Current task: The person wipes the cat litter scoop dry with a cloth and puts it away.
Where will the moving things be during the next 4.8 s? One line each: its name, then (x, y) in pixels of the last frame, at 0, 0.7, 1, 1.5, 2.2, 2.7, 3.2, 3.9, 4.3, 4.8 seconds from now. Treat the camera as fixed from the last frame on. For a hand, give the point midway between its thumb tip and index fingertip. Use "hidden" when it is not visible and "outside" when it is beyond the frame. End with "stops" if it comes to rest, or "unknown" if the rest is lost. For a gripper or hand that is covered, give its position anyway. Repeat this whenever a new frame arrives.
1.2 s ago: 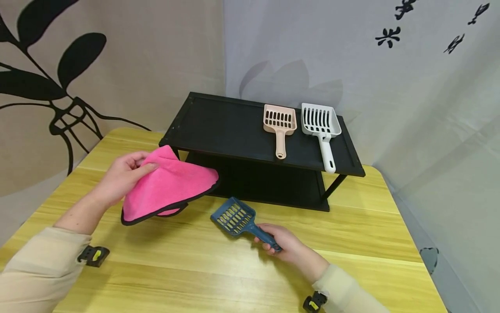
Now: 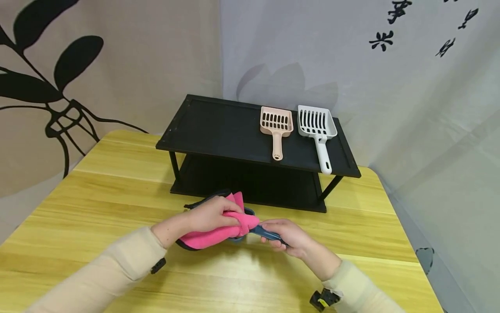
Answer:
blue cat litter scoop: (244, 227) (247, 225) (250, 223) (244, 230) (236, 235) (235, 236) (236, 235) (238, 231) (246, 230) (255, 215)
pink cloth with black trim: (217, 224) (207, 221) (195, 211) (206, 224) (207, 227) (201, 221) (208, 225) (200, 221) (191, 210) (192, 209)
left hand: (239, 223) (227, 225) (204, 203) (230, 211) (229, 216) (215, 205) (230, 208) (218, 205) (204, 192) (201, 188)
right hand: (254, 228) (257, 225) (264, 224) (254, 229) (246, 235) (246, 237) (245, 237) (248, 231) (259, 240) (264, 226)

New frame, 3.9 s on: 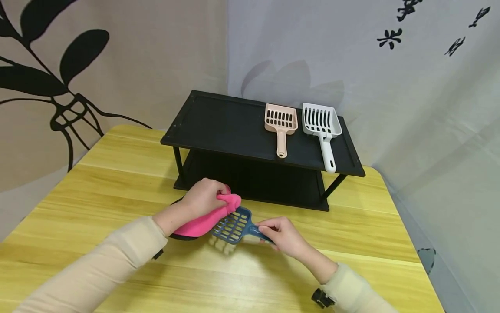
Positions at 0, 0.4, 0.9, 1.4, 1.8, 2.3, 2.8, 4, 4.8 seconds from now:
blue cat litter scoop: (241, 228) (249, 227) (258, 212) (254, 211) (256, 209) (252, 219) (248, 225) (257, 197) (244, 200)
pink cloth with black trim: (203, 217) (195, 206) (196, 205) (209, 223) (204, 214) (200, 204) (209, 208) (211, 203) (213, 202)
left hand: (222, 201) (207, 189) (205, 185) (231, 203) (223, 194) (214, 182) (233, 198) (212, 180) (215, 172)
right hand: (251, 228) (262, 237) (267, 224) (256, 221) (262, 220) (265, 230) (264, 229) (260, 212) (248, 222)

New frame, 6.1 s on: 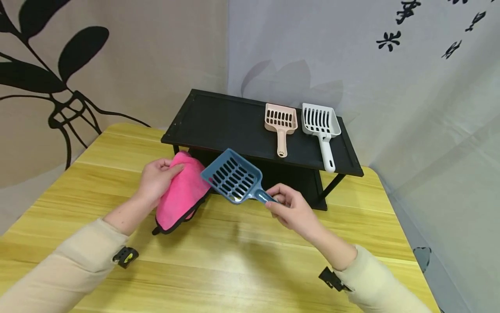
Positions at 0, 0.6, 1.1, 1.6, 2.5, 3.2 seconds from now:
blue cat litter scoop: (242, 183) (240, 145) (240, 139) (237, 134) (235, 119) (235, 119)
pink cloth with black trim: (181, 192) (182, 195) (182, 196) (181, 197) (177, 197) (154, 189)
left hand: (177, 167) (176, 169) (176, 170) (175, 171) (171, 173) (143, 164)
right hand: (260, 201) (247, 161) (250, 160) (244, 161) (239, 144) (248, 179)

